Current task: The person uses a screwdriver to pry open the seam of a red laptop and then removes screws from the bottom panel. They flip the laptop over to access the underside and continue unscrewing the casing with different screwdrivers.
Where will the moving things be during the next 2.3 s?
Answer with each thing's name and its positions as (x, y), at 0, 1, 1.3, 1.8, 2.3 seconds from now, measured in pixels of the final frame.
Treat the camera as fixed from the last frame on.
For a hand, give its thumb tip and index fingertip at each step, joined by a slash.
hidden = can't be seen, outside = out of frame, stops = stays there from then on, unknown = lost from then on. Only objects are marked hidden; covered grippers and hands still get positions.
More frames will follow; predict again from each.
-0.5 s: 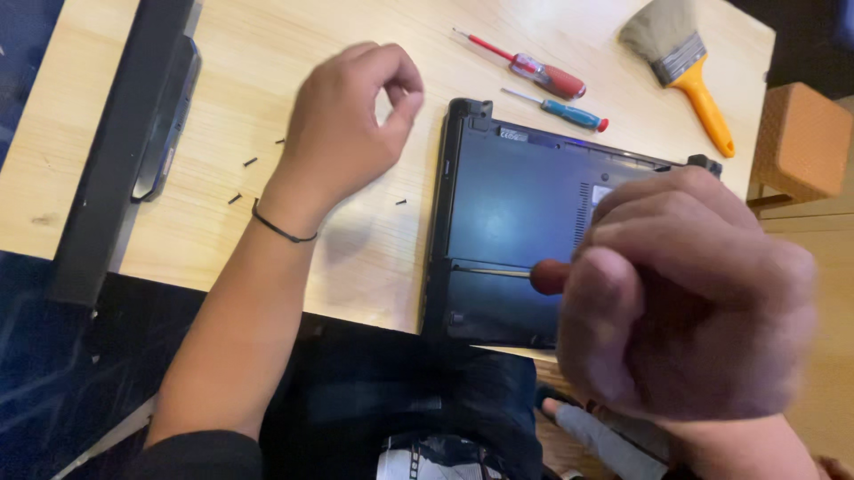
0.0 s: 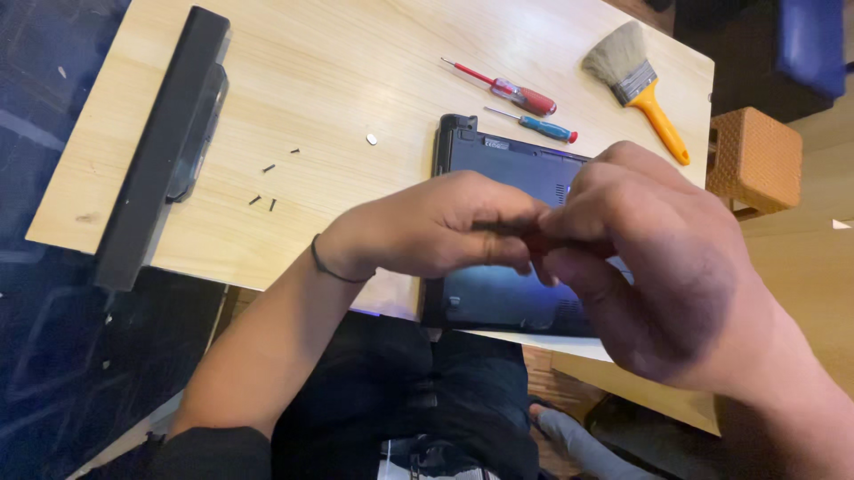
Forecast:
long screwdriver with dark red handle: (538, 245) (541, 216) (544, 247) (539, 244) (535, 241)
left hand: (528, 255)/(555, 258) (567, 262)/(534, 236) (591, 244)/(522, 238) (512, 243)/(542, 243) (565, 266)/(554, 234)
right hand: (563, 240)/(561, 235) (640, 232)/(561, 246) (568, 236)/(613, 197) (613, 244)/(576, 255) (547, 218)/(565, 180)

